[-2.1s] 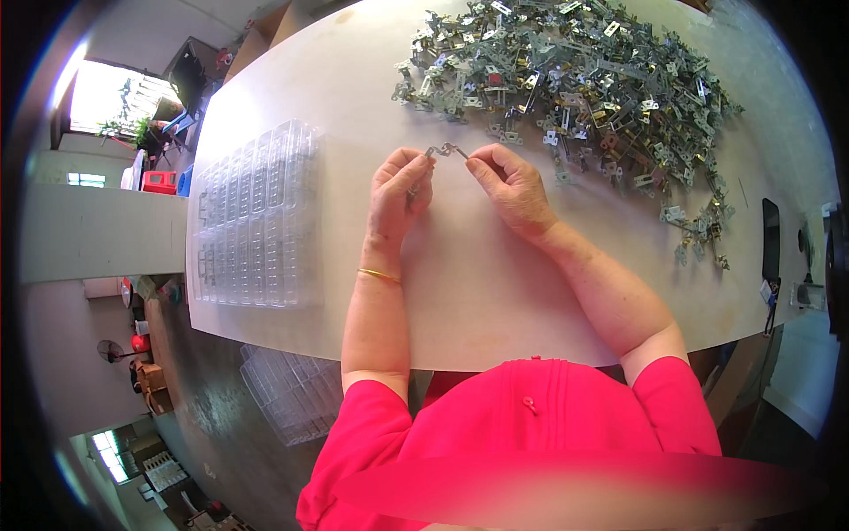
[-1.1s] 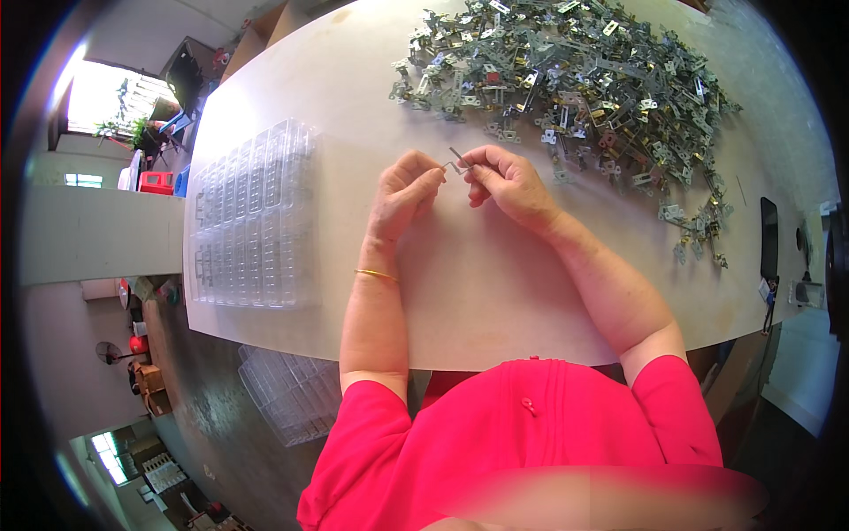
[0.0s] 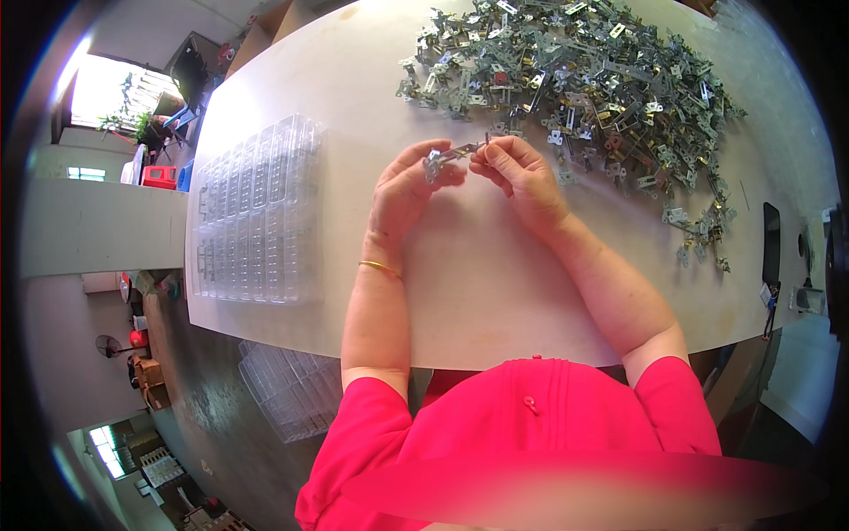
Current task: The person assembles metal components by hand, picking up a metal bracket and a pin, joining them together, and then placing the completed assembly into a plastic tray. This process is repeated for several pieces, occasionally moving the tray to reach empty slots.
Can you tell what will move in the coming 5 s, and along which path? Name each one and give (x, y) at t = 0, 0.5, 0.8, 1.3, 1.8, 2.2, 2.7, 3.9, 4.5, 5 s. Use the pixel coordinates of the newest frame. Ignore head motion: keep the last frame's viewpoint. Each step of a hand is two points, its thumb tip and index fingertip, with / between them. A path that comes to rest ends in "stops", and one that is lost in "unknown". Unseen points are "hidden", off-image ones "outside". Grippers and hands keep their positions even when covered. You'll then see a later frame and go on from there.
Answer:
thin dark metal pin: (487, 139) (474, 151) (459, 160) (463, 160) (468, 157) (466, 153) (465, 156) (475, 149) (489, 137) (470, 153)
bent silver metal bracket: (450, 157) (425, 145) (445, 156) (444, 157) (461, 172) (444, 154) (446, 157) (468, 164) (483, 163) (460, 147)
left hand: (421, 154)/(448, 145) (418, 152)/(435, 154) (439, 156)/(447, 173) (442, 160)/(446, 175) (466, 176)/(460, 187) (431, 153)/(440, 173) (438, 159)/(443, 177) (464, 174)/(459, 172) (472, 188)/(475, 182) (457, 169)/(451, 159)
right hand: (489, 150)/(481, 154) (480, 154)/(474, 159) (468, 166)/(464, 174) (471, 167)/(469, 168) (474, 166)/(476, 164) (473, 162)/(472, 168) (472, 164)/(471, 170) (481, 154)/(475, 155) (491, 143)/(486, 144) (478, 163)/(479, 157)

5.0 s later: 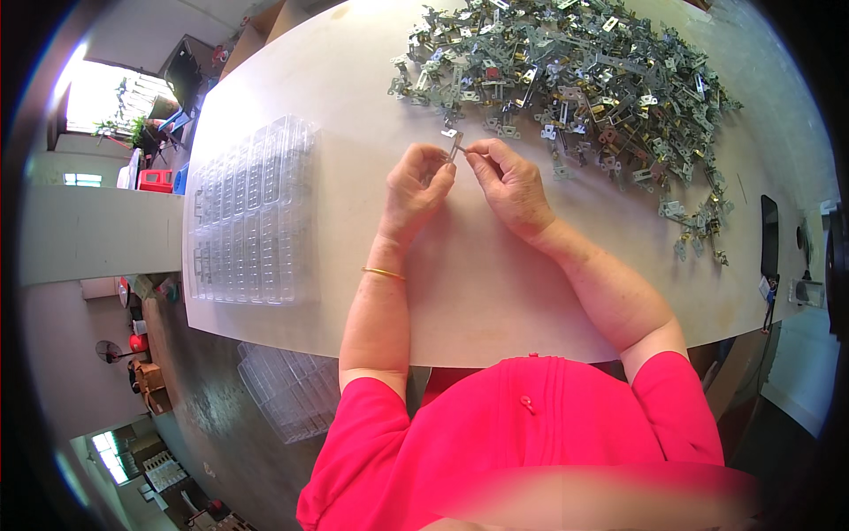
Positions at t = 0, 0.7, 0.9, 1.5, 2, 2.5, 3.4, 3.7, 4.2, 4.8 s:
thin dark metal pin: (463, 150) (456, 162) (460, 155) (459, 158) (473, 150) (476, 146) (489, 157) (489, 158) (488, 163) (456, 175)
bent silver metal bracket: (452, 145) (456, 149) (438, 139) (427, 143) (424, 137) (309, 111) (206, 190) (211, 186) (215, 187) hidden
left hand: (450, 166)/(444, 157) (450, 166)/(442, 157) (428, 157)/(425, 155) (428, 155)/(420, 152) (425, 149)/(416, 149) (303, 137)/(301, 137) (205, 197)/(203, 201) (209, 195)/(206, 197) (209, 196)/(209, 197) (256, 110)/(246, 115)
right hand: (471, 160)/(472, 154) (467, 171)/(467, 167) (471, 167)/(474, 163) (470, 170)/(471, 166) (482, 159)/(479, 155) (485, 155)/(481, 156) (499, 167)/(493, 164) (499, 170)/(494, 165) (497, 172)/(494, 167) (469, 184)/(469, 178)

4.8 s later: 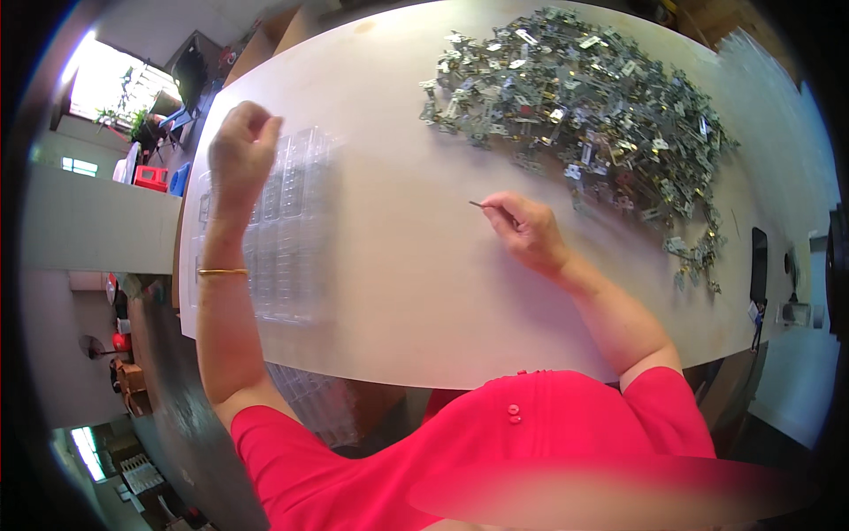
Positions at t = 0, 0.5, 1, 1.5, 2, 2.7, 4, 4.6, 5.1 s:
thin dark metal pin: (476, 204) hidden hidden hidden hidden hidden (489, 173) stops
bent silver metal bracket: hidden hidden hidden hidden hidden (619, 90) (468, 172) (479, 189) (460, 168)
left hand: (278, 120)/(267, 124) (536, 164)/(528, 158) (571, 136)/(574, 119) (574, 147)/(573, 139) (618, 115)/(622, 96) (624, 94)/(619, 76) (453, 181)/(451, 184) (471, 192)/(464, 192) (445, 177)/(446, 182)
right hand: (489, 214)/(489, 208) (463, 241)/(455, 236) (456, 240)/(458, 236) (456, 238)/(452, 235) (453, 240)/(454, 235) (458, 226)/(455, 222) (498, 185)/(495, 180) stops

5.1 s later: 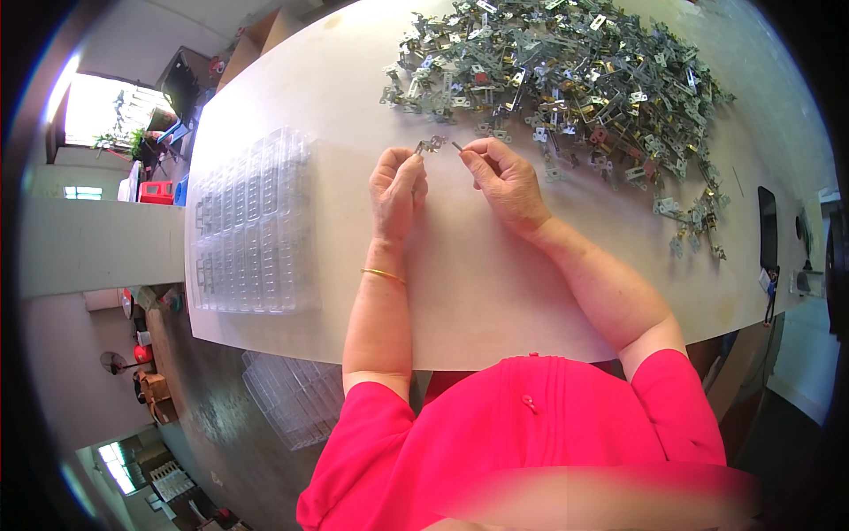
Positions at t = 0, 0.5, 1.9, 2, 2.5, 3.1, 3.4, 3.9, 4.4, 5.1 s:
thin dark metal pin: (458, 146) (457, 149) (474, 140) (460, 155) (475, 137) (448, 155) (449, 157) (450, 157) (463, 145) (450, 154)
bent silver metal bracket: (430, 146) (433, 150) (452, 164) (447, 161) (439, 157) (432, 150) (437, 155) (444, 160) (458, 173) (433, 156)
left hand: (415, 157)/(418, 162) (421, 159)/(419, 163) (437, 169)/(434, 176) (433, 165)/(432, 173) (418, 157)/(439, 138) (421, 155)/(436, 167) (429, 158)/(441, 173) (442, 164)/(442, 175) (454, 174)/(452, 182) (421, 158)/(434, 174)
right hand: (464, 158)/(464, 157) (464, 160)/(465, 157) (478, 148)/(471, 149) (469, 164)/(463, 162) (480, 142)/(472, 145) (459, 165)/(457, 169) (459, 166)/(457, 171) (460, 166)/(458, 158) (468, 159)/(469, 155) (459, 164)/(459, 166)

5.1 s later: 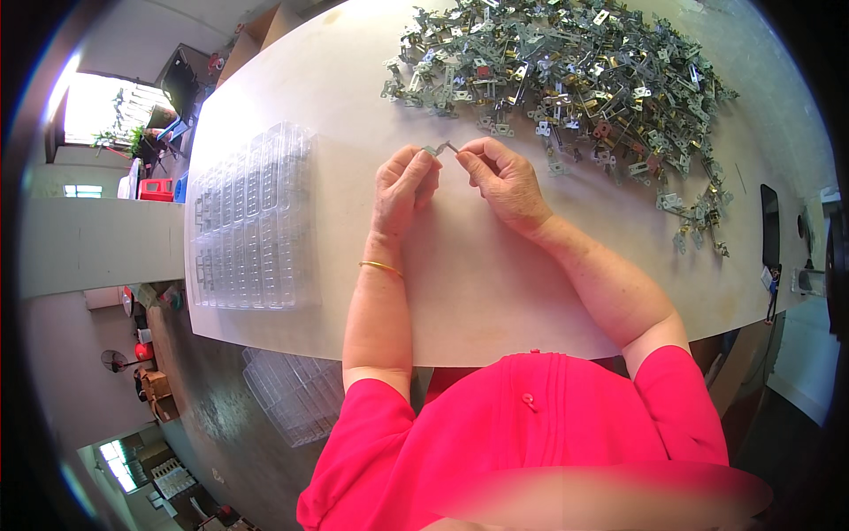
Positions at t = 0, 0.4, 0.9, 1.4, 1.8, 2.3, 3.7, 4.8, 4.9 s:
thin dark metal pin: (452, 147) (453, 151) (458, 149) (463, 142) (465, 139) (469, 135) (450, 162) (492, 125) (491, 121)
bent silver metal bracket: (435, 150) (443, 159) (462, 173) (458, 161) (466, 155) (451, 148) (445, 144) (475, 157) (477, 154)
left hand: (423, 151)/(436, 168) (432, 156)/(439, 171) (459, 176)/(458, 181) (460, 170)/(454, 170) (462, 176)/(460, 162) (455, 170)/(449, 145) (454, 171)/(442, 134) (473, 169)/(461, 157) (474, 168)/(463, 158)
right hand: (461, 158)/(461, 160) (467, 157)/(460, 155) (464, 156)/(460, 159) (468, 149)/(466, 144) (471, 145)/(467, 149) (475, 140)/(475, 138) (464, 164)/(470, 165) (497, 133)/(490, 130) (498, 130)/(492, 127)

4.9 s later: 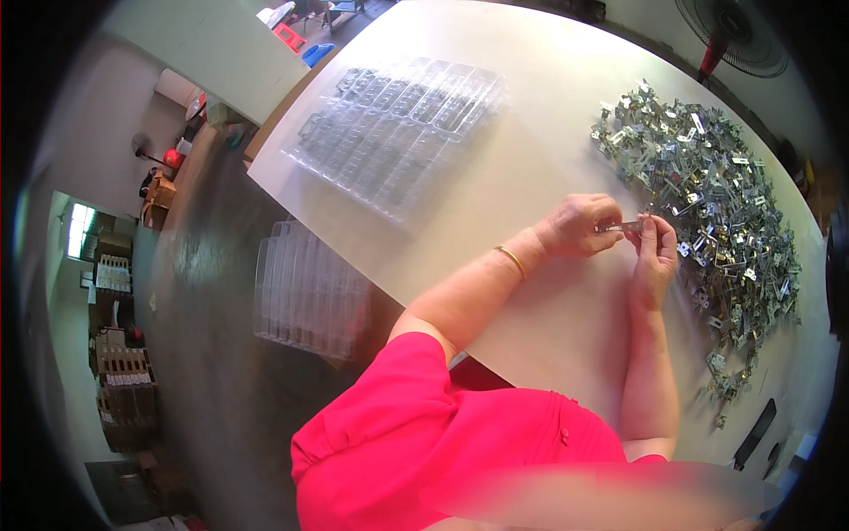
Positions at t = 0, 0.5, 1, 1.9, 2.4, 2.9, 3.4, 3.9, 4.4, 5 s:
thin dark metal pin: (649, 212) (639, 213) (629, 213) (621, 218) (620, 218) (607, 212) (577, 225) hidden hidden hidden
bent silver metal bracket: (624, 227) (622, 167) (384, 81) (324, 127) hidden hidden hidden hidden hidden hidden
left hand: (616, 235)/(615, 222) (608, 179)/(603, 171) (374, 97)/(372, 94) (328, 135)/(321, 138) (328, 137)/(323, 139) (318, 126)/(315, 129) (530, 122)/(533, 118) (691, 228)/(694, 219) (691, 237)/(692, 231) (711, 209)/(714, 205)
right hand: (648, 223)/(645, 217) (638, 223)/(635, 215) (628, 226)/(626, 221) (623, 229)/(621, 225) (621, 228)/(619, 225) (612, 227)/(613, 224) (588, 236)/(590, 233) (578, 231)/(577, 227) (577, 232)/(576, 228) (570, 224)/(570, 227)

